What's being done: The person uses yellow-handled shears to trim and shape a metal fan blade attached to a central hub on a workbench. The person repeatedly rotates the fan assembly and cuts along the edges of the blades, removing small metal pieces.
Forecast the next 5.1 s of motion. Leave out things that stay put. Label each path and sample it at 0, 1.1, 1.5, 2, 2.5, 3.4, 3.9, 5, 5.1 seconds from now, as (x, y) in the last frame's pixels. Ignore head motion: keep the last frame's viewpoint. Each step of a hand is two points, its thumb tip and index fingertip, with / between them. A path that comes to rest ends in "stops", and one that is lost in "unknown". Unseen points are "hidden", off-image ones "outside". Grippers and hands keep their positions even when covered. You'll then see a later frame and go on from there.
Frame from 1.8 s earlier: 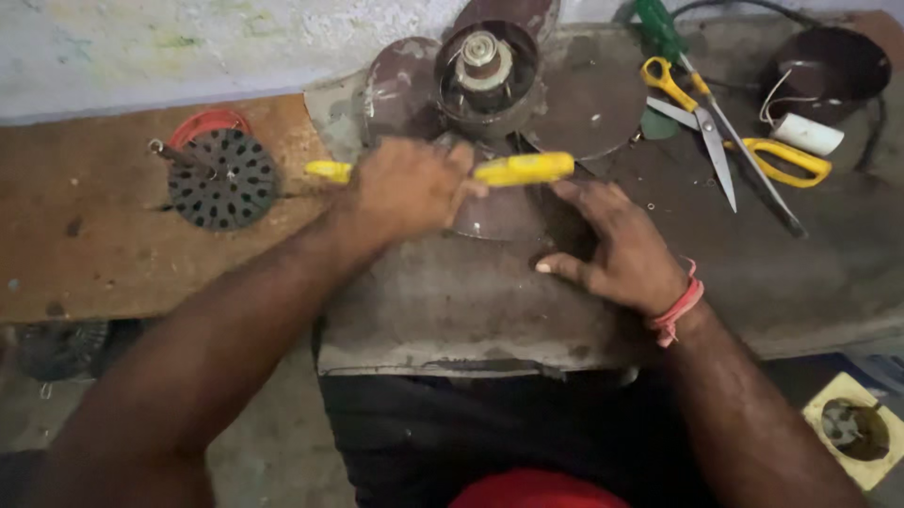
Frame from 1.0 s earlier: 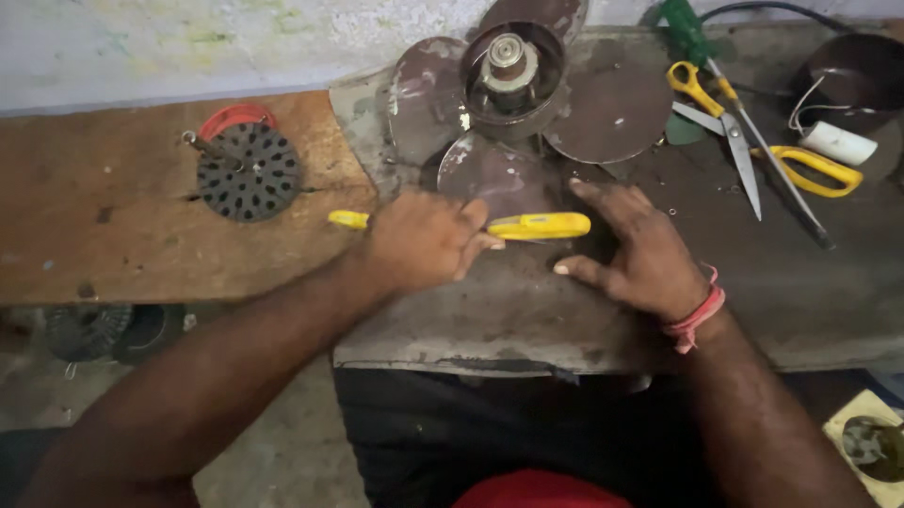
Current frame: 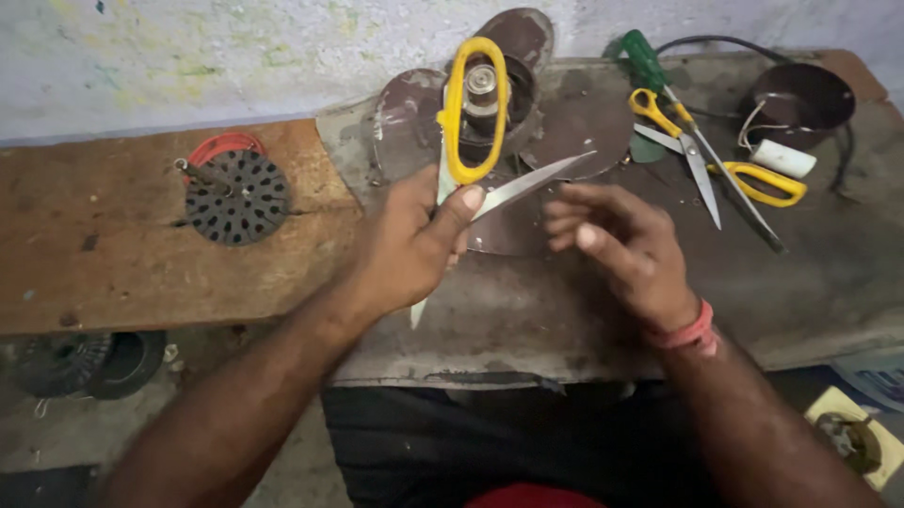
yellow-handled shears: (452, 198) (616, 166) (727, 158) (719, 176) (687, 137) (623, 170) (690, 149) (568, 104) (561, 106)
brown four-blade metal fan assembly: (486, 116) (486, 116) (486, 116) (490, 115) (422, 65) (404, 104) stops
left hand: (475, 197)/(475, 207) (578, 265)/(567, 161) (445, 168)/(416, 155) (464, 188)/(481, 173) (471, 149)/(471, 127) (596, 124)/(561, 110) outside/(615, 20) (503, 166)/(510, 148) (506, 170)/(509, 151)
right hand: (584, 234)/(567, 197) (590, 188)/(572, 175) (745, 108)/(729, 82) (706, 169)/(688, 166) (668, 136)/(663, 132) (613, 130)/(597, 117) (679, 106)/(667, 74) (562, 128)/(586, 112) (558, 129)/(582, 104)

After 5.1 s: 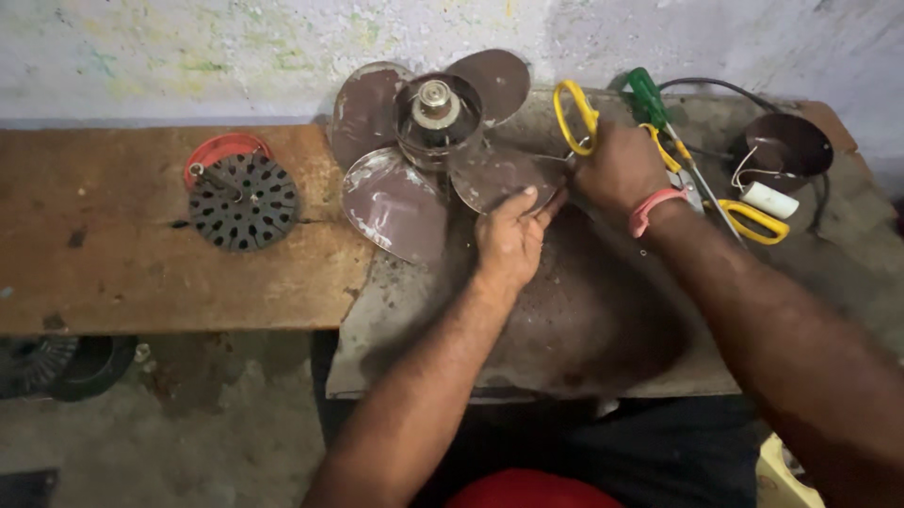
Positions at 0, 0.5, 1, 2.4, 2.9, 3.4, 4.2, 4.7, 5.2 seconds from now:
yellow-handled shears: (581, 135) (573, 139) (572, 140) (594, 152) (592, 165) (594, 169) (590, 146) (594, 145) (584, 166)
brown four-blade metal fan assembly: (439, 127) (441, 124) (442, 123) (465, 116) stops
left hand: (527, 193)/(530, 174) (526, 198)/(521, 185) (526, 190)/(526, 179) (547, 197)/(536, 171) (545, 199)/(539, 170) (547, 196)/(541, 174) (548, 195)/(541, 170) (547, 197)/(538, 168) (546, 204)/(535, 170)
right hand: (577, 157)/(600, 135) (576, 160)/(598, 147) (579, 159)/(599, 147) (587, 181)/(611, 167) (591, 193)/(611, 181) (591, 197)/(617, 183) (592, 167)/(617, 154) (594, 172)/(613, 159) (590, 192)/(612, 174)

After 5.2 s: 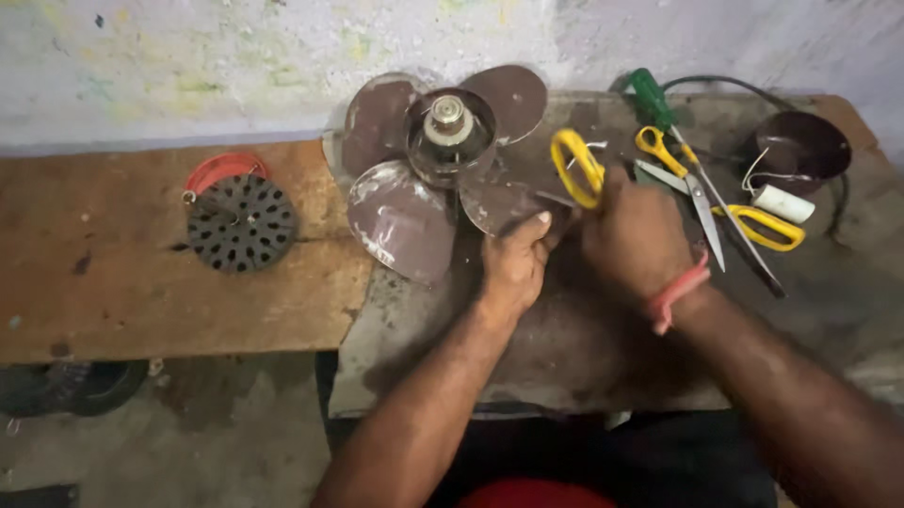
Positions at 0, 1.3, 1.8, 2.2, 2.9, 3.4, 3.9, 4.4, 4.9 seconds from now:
yellow-handled shears: (582, 181) (597, 157) (595, 171) (587, 186) (605, 164) (583, 167) (584, 145) (588, 152) (567, 173)
left hand: (543, 221)/(531, 185) (539, 214)/(534, 187) (545, 212)/(535, 196) (549, 211)/(534, 183) (547, 187)/(556, 181) (526, 164)/(544, 163) (528, 169)/(543, 153) (513, 164)/(536, 151) (515, 157)/(539, 153)
right hand: (589, 208)/(610, 189) (590, 196)/(617, 180) (593, 202)/(618, 186) (583, 214)/(612, 197) (603, 195)/(623, 183) (582, 197)/(607, 195) (584, 170)/(603, 168) (596, 178)/(608, 174) (576, 198)/(590, 189)

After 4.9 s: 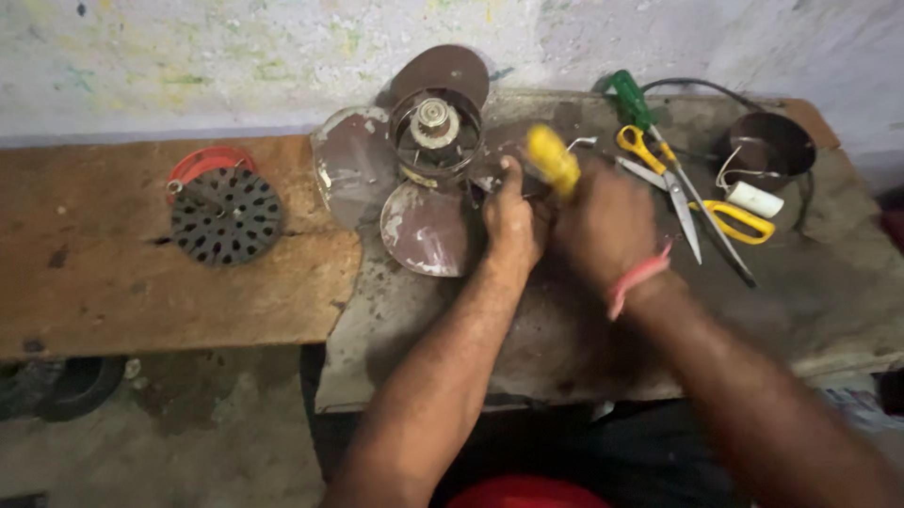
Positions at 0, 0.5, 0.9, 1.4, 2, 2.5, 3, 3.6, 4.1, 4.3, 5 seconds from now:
yellow-handled shears: (559, 169) (558, 189) (566, 186) (598, 156) (560, 193) (579, 173) (592, 157) (545, 188) (556, 168) (551, 169) (589, 158)
brown four-blade metal fan assembly: (436, 140) (433, 139) (438, 139) (440, 139) (431, 143) (445, 138) (439, 142) (453, 130) (451, 132) (460, 129) (445, 139)
left hand: (507, 154)/(530, 151) (502, 158)/(541, 152) (508, 154)/(552, 150) (512, 161)/(529, 148) (509, 154)/(548, 149) (512, 161)/(528, 150) (506, 160)/(537, 148) (498, 162)/(544, 154) (496, 167)/(527, 159) (501, 165)/(531, 161) (497, 169)/(531, 152)
right hand: (567, 194)/(581, 185) (572, 200)/(582, 200) (579, 202)/(592, 201) (598, 192)/(610, 191) (589, 206)/(602, 204) (563, 198)/(596, 195) (594, 185)/(610, 176) (561, 210)/(585, 205) (557, 200)/(578, 195) (557, 201)/(576, 198) (572, 184)/(590, 174)

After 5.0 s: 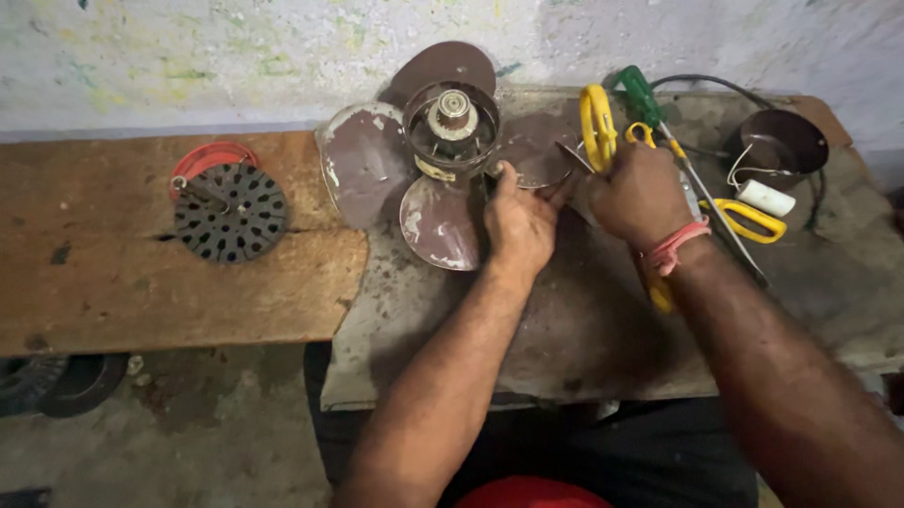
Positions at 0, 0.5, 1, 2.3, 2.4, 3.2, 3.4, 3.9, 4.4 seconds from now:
yellow-handled shears: (600, 152) (592, 154) (564, 166) (595, 164) (575, 178) (577, 173) (594, 163) (591, 162) (571, 198)
left hand: (505, 162)/(540, 145) (505, 159)/(538, 144) (496, 147)/(566, 142) (506, 160)/(536, 150) (507, 152)/(544, 142) (513, 147)/(553, 141) (509, 153)/(535, 141) (508, 159)/(532, 144) (513, 150)/(557, 145)
right hand: (583, 179)/(602, 169) (569, 184)/(586, 188) (553, 198)/(578, 190) (588, 205)/(595, 195) (574, 213)/(590, 207) (577, 208)/(590, 199) (582, 203)/(596, 206) (577, 194)/(601, 199) (570, 204)/(601, 224)

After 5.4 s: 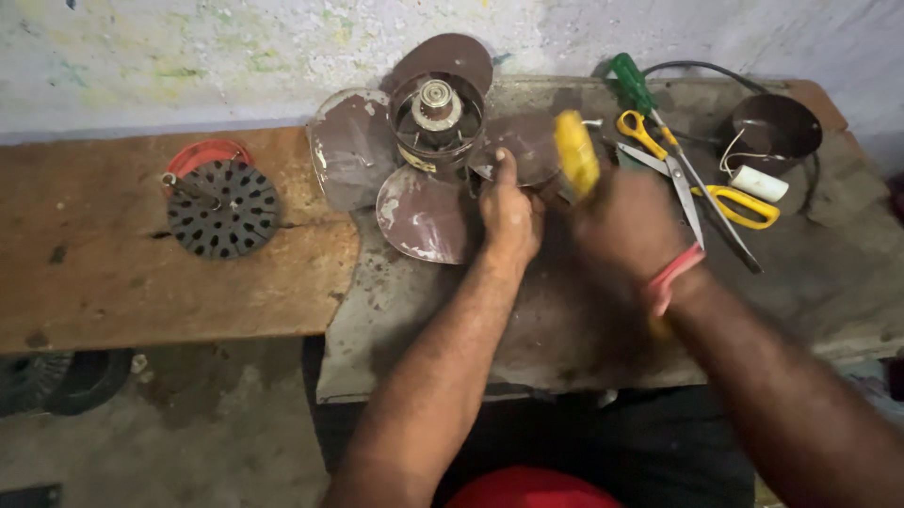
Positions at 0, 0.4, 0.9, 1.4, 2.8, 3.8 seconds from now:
yellow-handled shears: (581, 168) (554, 183) (546, 176) (586, 147) (555, 165) (521, 181)
left hand: (499, 148)/(520, 135) (495, 149)/(530, 138) (496, 149)/(536, 140) (494, 151)/(520, 143) (474, 162)/(489, 153) (483, 148)/(513, 159)
right hand: (570, 203)/(583, 205) (568, 211)/(586, 215) (560, 200)/(574, 202) (570, 197)/(585, 197) (547, 197)/(572, 204) (536, 216)/(553, 213)

